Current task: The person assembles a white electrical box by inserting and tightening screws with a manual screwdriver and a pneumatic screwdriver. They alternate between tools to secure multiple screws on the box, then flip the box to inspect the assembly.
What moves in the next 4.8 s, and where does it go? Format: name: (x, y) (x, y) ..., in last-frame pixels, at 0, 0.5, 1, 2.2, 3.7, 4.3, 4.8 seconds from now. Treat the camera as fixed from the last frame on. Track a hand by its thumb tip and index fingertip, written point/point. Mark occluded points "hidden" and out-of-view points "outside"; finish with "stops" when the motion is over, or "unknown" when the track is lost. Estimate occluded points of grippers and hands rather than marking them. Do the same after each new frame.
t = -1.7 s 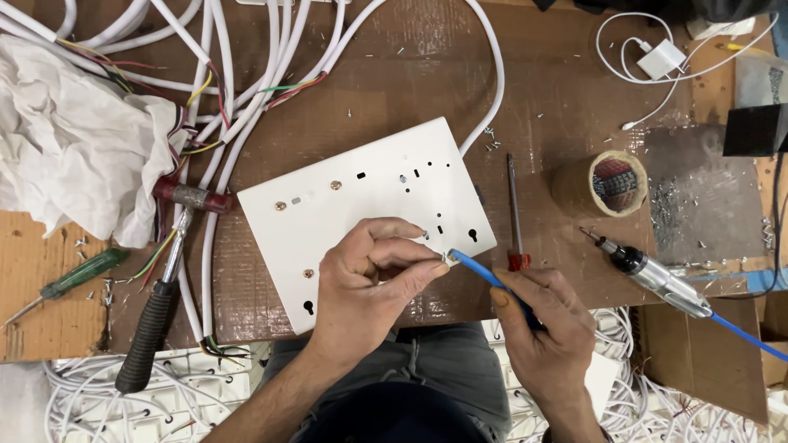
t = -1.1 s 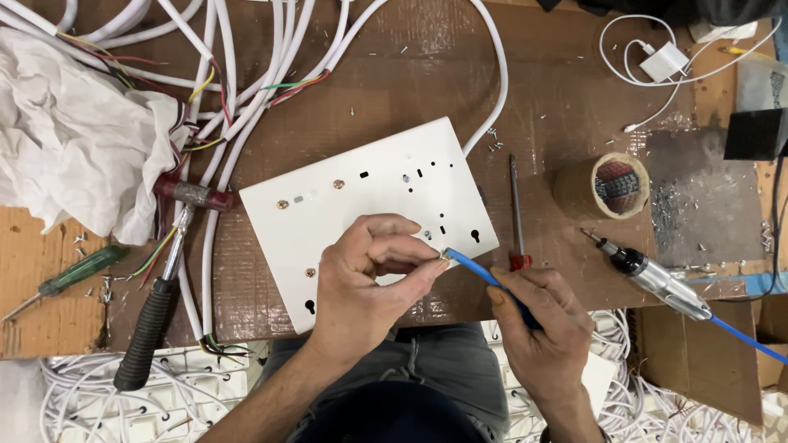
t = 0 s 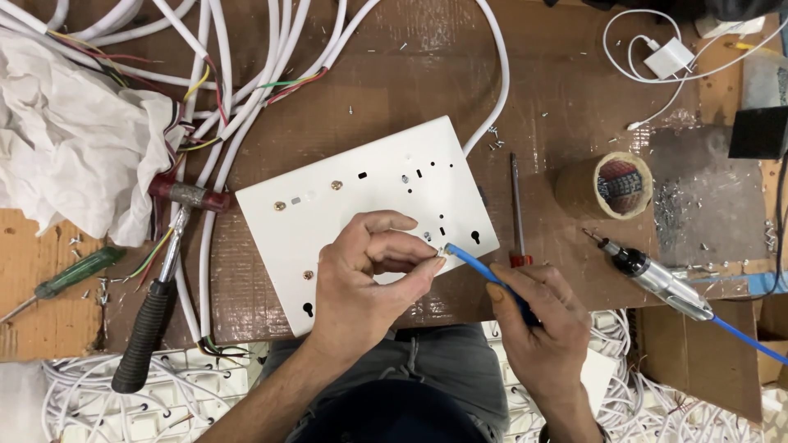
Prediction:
blue tube tool: (490, 276) (489, 277) (480, 280) (475, 274) (470, 269) (464, 267) (463, 266)
left hand: (437, 271)/(414, 229) (433, 269)/(416, 241) (431, 268)/(419, 247) (429, 264)/(416, 237) (435, 268)/(415, 231) (435, 268)/(412, 229) (434, 268)/(397, 210)
right hand: (490, 291)/(496, 269) (487, 294)/(493, 271) (475, 296)/(480, 274) (475, 293)/(477, 271) (469, 288)/(470, 269) (462, 287)/(464, 269) (462, 289)/(468, 265)

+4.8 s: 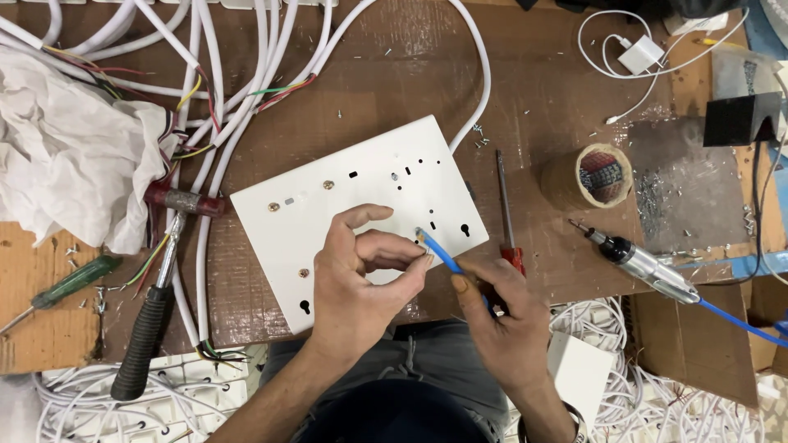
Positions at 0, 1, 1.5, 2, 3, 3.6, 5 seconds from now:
blue tube tool: (456, 268) (687, 178) (673, 169) (685, 166) stops
red-handled screwdriver: (510, 234) (510, 234) (510, 234) (510, 234) (527, 234) (481, 347) (473, 354)
small metal screw: (428, 251) hidden hidden hidden (447, 291) (423, 271) (423, 272)
left hand: (425, 267)/(387, 212) (422, 280)/(380, 233) unknown
right hand: (453, 287)/(458, 264) (700, 205)/(701, 187) (709, 189)/(722, 176) (605, 286)/(622, 272) (542, 262)/(525, 245) (506, 403)/(503, 366) (496, 402)/(494, 370)

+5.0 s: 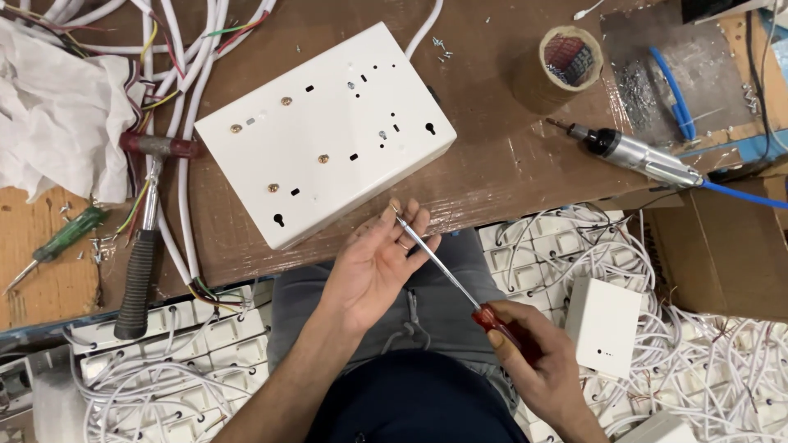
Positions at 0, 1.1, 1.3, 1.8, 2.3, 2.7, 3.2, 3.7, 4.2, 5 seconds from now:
red-handled screwdriver: (469, 299) (462, 295) (468, 293) (493, 258) (498, 235) (494, 233) (488, 236) (490, 238) (488, 240) (486, 247)
small metal screw: (395, 212) (397, 206) (408, 199) (436, 172) (432, 160) (425, 161) (427, 159) (428, 163) (435, 163) (433, 173)
left hand: (387, 216)/(398, 208) (389, 209)/(399, 203) (398, 205)/(414, 203) (430, 175)/(441, 174) (427, 161)/(436, 157) (428, 167)/(433, 164) (432, 171)/(436, 171) (409, 45)/(356, 13) (403, 47)/(358, 55) (446, 108)/(409, 46)
right hand: (493, 338)/(489, 309) (491, 326)/(476, 309) (495, 323)/(478, 307) (516, 287)/(506, 273) (513, 259)/(506, 246) (515, 253)/(506, 241) (498, 279)/(515, 249) (499, 273)/(516, 249) (504, 265)/(498, 274) (496, 274)/(498, 269)

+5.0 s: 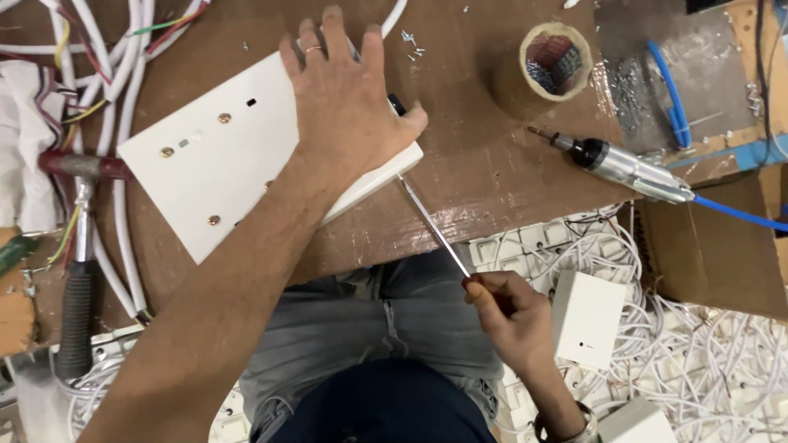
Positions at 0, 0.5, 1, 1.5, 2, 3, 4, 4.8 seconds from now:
left hand: (413, 106)/(368, 32) (409, 109)/(369, 36) (410, 105)/(368, 35) (409, 102)/(366, 30) (411, 105)/(369, 32) (402, 103)/(361, 39) (401, 102)/(358, 43) (400, 94)/(360, 36)
right hand: (468, 292)/(471, 283) (474, 286)/(468, 288) (469, 286)/(469, 280) (485, 278)/(474, 305) (489, 268)/(476, 292) (487, 267)/(473, 286) (490, 257)/(473, 283) (465, 279)/(477, 271)

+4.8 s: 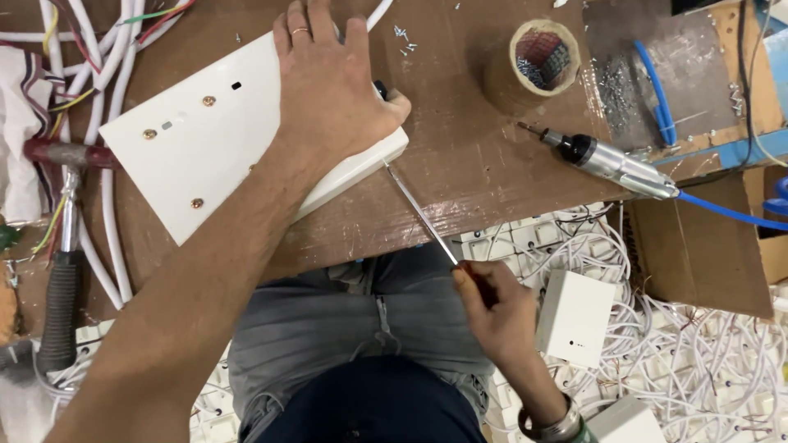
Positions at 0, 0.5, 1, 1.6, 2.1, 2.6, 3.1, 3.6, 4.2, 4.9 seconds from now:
red-handled screwdriver: (446, 250) (444, 249) (447, 247) (440, 247) (437, 251) (444, 246) (442, 244) (446, 237) (428, 239) (419, 255)
white electrical box: (255, 132) (256, 129) (254, 126) (257, 125) (257, 124) (259, 121) (260, 115) (276, 102) (257, 101) (290, 113)
left hand: (393, 92)/(353, 34) (389, 88)/(351, 34) (391, 87)/(351, 29) (389, 85)/(351, 31) (392, 83)/(351, 33) (390, 82)/(349, 24) (393, 74)/(350, 18) (406, 66)/(361, 15) (244, 181)/(158, 105) (131, 214)/(121, 191)
right hand: (455, 277)/(467, 269) (447, 277)/(457, 268) (454, 275)/(467, 266) (466, 262)/(453, 272) (460, 268)/(449, 282) (472, 253)/(451, 270) (472, 252)/(448, 268) (466, 254)/(458, 256) (424, 276)/(428, 269) (413, 295)/(417, 283)

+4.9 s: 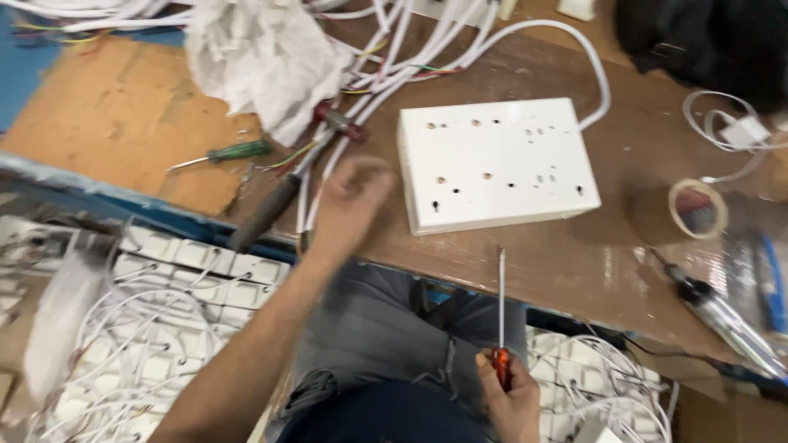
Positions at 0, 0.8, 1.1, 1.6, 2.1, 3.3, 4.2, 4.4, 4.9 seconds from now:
red-handled screwdriver: (501, 332) (493, 334) (494, 338) (495, 337) (502, 339) (460, 373) (461, 364) (452, 360) (443, 341)
small metal screw: hidden hidden hidden hidden hidden (428, 278) (422, 274) (427, 266) (424, 243)
left hand: (390, 185)/(387, 170) (581, 205)/(589, 190) (589, 165)/(588, 171) (583, 165)/(578, 170) (612, 180)/(613, 180) (426, 270)/(431, 275) (422, 267)/(424, 271) (426, 259)/(431, 263) (427, 252)/(437, 252)
right hand: (483, 364)/(486, 357) (483, 370)/(487, 374) (487, 371)/(494, 376) (494, 372)/(502, 367) (495, 374)/(499, 379) (464, 419)/(476, 390) (465, 408)/(484, 380) (461, 397)/(455, 376) (456, 375)/(441, 360)

